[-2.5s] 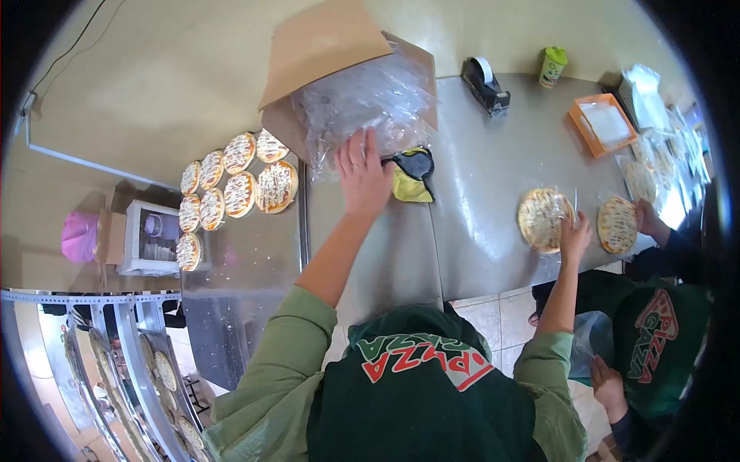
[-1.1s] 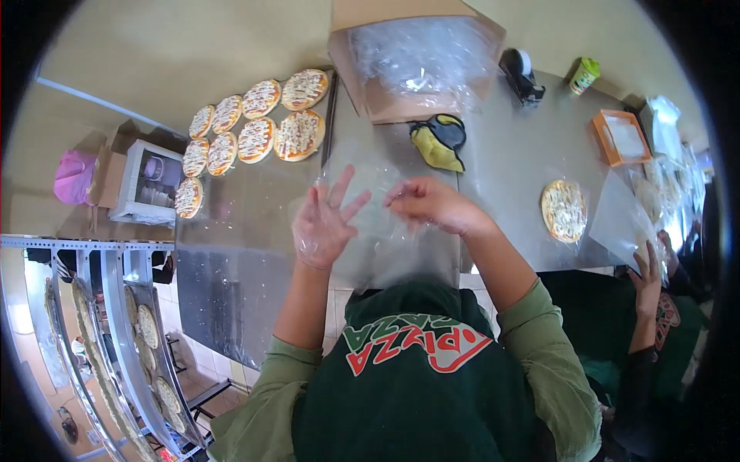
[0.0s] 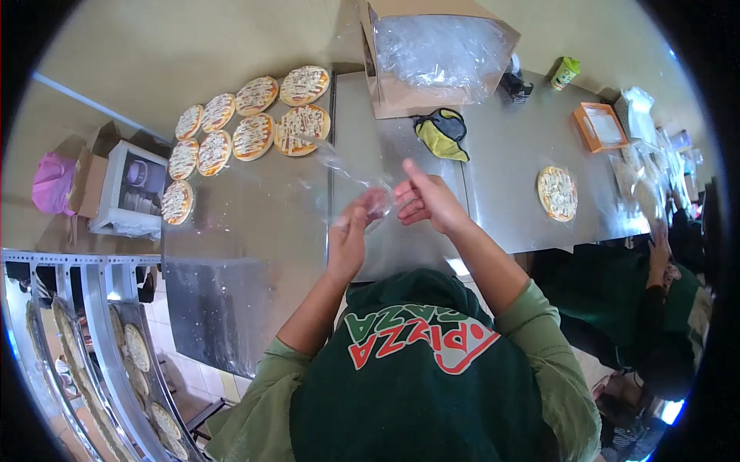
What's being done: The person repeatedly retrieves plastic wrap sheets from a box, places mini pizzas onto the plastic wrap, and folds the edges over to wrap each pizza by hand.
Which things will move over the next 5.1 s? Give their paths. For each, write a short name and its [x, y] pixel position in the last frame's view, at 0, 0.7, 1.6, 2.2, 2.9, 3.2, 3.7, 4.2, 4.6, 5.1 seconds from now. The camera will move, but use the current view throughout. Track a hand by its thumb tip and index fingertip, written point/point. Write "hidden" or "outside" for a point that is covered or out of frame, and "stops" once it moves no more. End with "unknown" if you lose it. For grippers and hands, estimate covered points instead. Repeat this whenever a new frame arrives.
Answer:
clear plastic wrap sheet: [353, 179] [404, 214] [404, 209] [358, 199] [401, 193] [398, 211] [411, 203] [444, 206] [466, 211] [461, 207]
left hand: [362, 209]/[372, 192] [398, 175]/[400, 163] [405, 182]/[405, 177] [338, 164]/[342, 151] [381, 203]/[365, 194] [371, 221]/[369, 219] [380, 196]/[391, 210] [383, 188]/[392, 200] [445, 229]/[441, 201] [424, 253]/[420, 201]
right hand: [409, 165]/[400, 195] [438, 170]/[439, 165] [421, 168]/[420, 155] [417, 203]/[417, 179] [396, 196]/[384, 180] [393, 210]/[385, 200] [433, 213]/[436, 228] [508, 188]/[502, 191] [510, 192]/[511, 191] [492, 214]/[491, 192]

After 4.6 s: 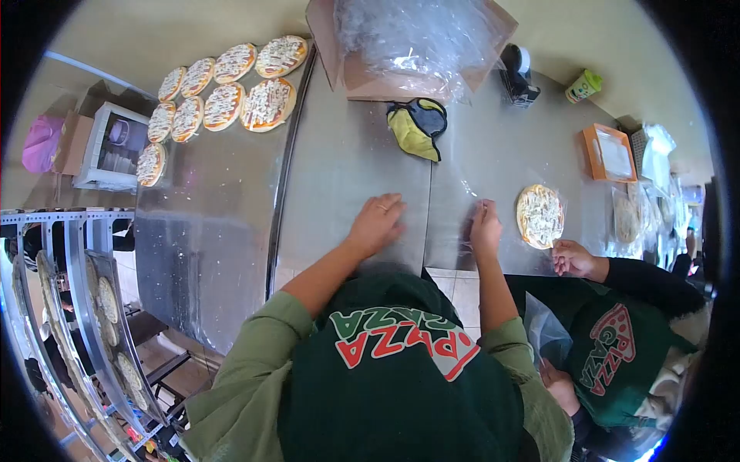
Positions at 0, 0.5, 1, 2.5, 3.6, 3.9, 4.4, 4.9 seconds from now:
mini pizza: [151, 164] [151, 164] [151, 164] [415, 219] [429, 214] stops
clear plastic wrap sheet: [430, 214] [425, 208] [425, 208] [425, 208] [418, 214] [445, 214] [448, 219] [444, 225]
left hand: [398, 231]/[399, 201] [371, 252]/[375, 197] [145, 194]/[153, 189] [375, 176]/[419, 190] [359, 204]/[355, 196] [430, 214]/[421, 189] [474, 242]/[504, 207] [491, 206]/[508, 172]
right hand: [481, 206]/[483, 203] [455, 225]/[458, 201] [447, 226]/[456, 207] [481, 218]/[487, 204] [432, 236]/[440, 221] [492, 236]/[511, 224] [499, 242]/[504, 244] [500, 239]/[505, 236]

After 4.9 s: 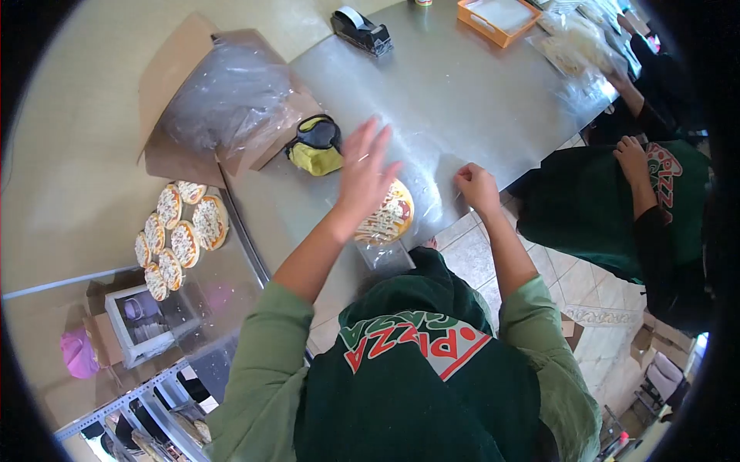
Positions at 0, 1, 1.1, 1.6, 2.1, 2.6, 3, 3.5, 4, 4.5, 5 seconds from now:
mini pizza: [385, 211] [377, 211] [367, 217] [440, 145] stops
clear plastic wrap sheet: [402, 206] [377, 214] [368, 220] [441, 147] stops
clear plastic wrap sheet: hidden hidden hidden hidden [230, 132] [188, 234] [230, 269] [226, 322] [243, 309] [227, 293] [246, 256]
left hand: [402, 170]/[388, 129] [335, 226]/[321, 216] [336, 229]/[333, 224] [294, 141]/[257, 142] [202, 133]/[212, 129] [153, 288]/[161, 267] [199, 298]/[194, 292] [200, 347]/[194, 342] [217, 336]/[221, 325] [197, 321]/[201, 312] [219, 278]/[215, 271]
right hand: [455, 179]/[460, 172] [401, 196]/[406, 191] [386, 196]/[393, 192] [476, 132]/[485, 111] [257, 184]/[239, 170] [216, 128]/[226, 110] [217, 136]/[199, 130] [256, 147]/[250, 138] [217, 127]/[214, 114] [256, 197]/[258, 184] [253, 257]/[256, 255]

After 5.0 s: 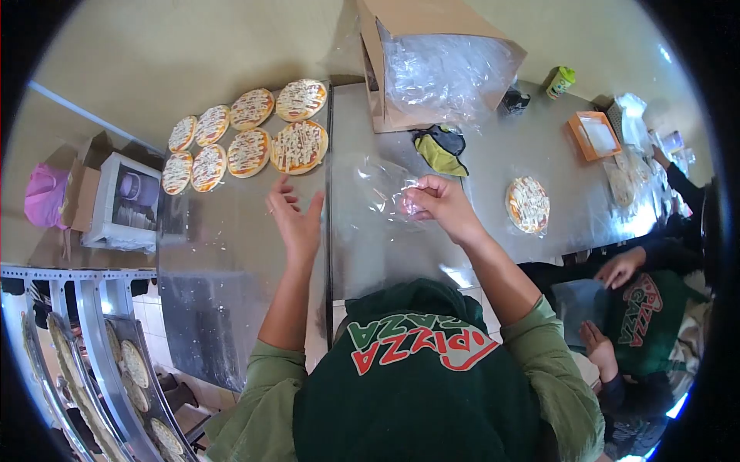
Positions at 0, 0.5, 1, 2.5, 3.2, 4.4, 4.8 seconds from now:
mini pizza: [299, 147] [299, 147] [299, 147] [299, 147] [306, 147] [469, 218] [469, 218]
clear plastic wrap sheet: [387, 191] [425, 186] [455, 226] [459, 221] [459, 221] [459, 221] [467, 221]
left hand: [336, 194]/[330, 185] [414, 193]/[418, 206] [429, 202]/[435, 227] [418, 257]/[418, 209] [259, 165]/[292, 139] [395, 212]/[385, 200] [432, 203]/[424, 200]
right hand: [408, 194]/[404, 195] [448, 205]/[451, 197] [473, 218]/[474, 218] [486, 226]/[495, 202] [498, 245]/[508, 223] [411, 273]/[413, 261] [484, 243]/[479, 249]

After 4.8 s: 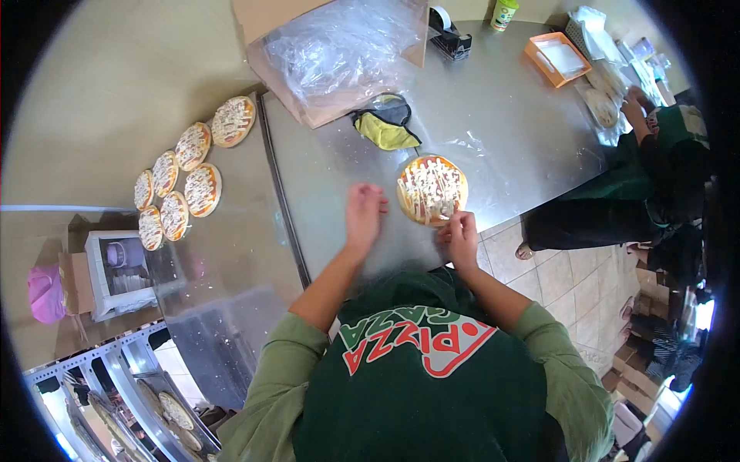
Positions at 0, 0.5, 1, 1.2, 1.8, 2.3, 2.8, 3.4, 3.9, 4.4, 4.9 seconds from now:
mini pizza: [432, 189] [432, 189] [432, 189] [432, 189] [434, 188] [486, 164] [540, 141] stops
clear plastic wrap sheet: [430, 194] [460, 176] [476, 172] [470, 180] [434, 192] [485, 167] [541, 142] stops
clear plastic wrap sheet: hidden hidden hidden hidden hidden hidden [313, 87] [290, 193] [359, 207] [385, 180] [383, 227]
left hand: [380, 190]/[375, 187] [479, 192]/[481, 178] [492, 187]/[494, 132] [479, 136]/[468, 94] [413, 190]/[395, 167] [444, 153]/[433, 135] [317, 67]/[318, 72] [227, 261]/[240, 259] [296, 232]/[308, 207] [337, 179]/[338, 176] [370, 218]/[362, 213]
right hand: [454, 213]/[451, 221] [502, 174]/[511, 164] [509, 173]/[511, 173] [501, 174]/[502, 166] [458, 193]/[460, 185] [501, 155]/[501, 157] [450, 117]/[445, 92] [316, 75]/[314, 60] [378, 184]/[373, 178] [481, 142]/[470, 140] [380, 210]/[369, 201]

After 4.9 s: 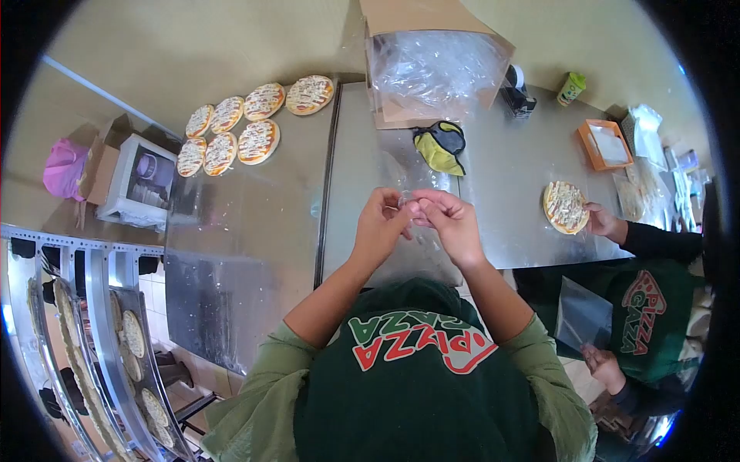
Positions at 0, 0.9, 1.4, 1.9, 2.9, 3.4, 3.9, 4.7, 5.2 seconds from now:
mini pizza: [258, 141] [258, 141] [258, 141] [258, 141] [287, 150] [460, 225] [465, 229] stops
clear plastic wrap sheet: [410, 231] [443, 231] [476, 232] [457, 234] stops
left hand: [412, 208]/[405, 202] [387, 202]/[387, 208] [450, 246]/[450, 201] [401, 243]/[394, 195] [248, 168]/[272, 142] [426, 187]/[464, 205] [398, 208]/[388, 190] [441, 227]/[430, 213] [462, 242]/[467, 211]
right hand: [423, 203]/[416, 194] [519, 211]/[518, 212] [533, 216]/[537, 207] [492, 223]/[498, 203] [494, 225]/[506, 201] [508, 227]/[516, 208] [430, 267]/[430, 250] [524, 245]/[538, 238] [513, 236]/[517, 221]

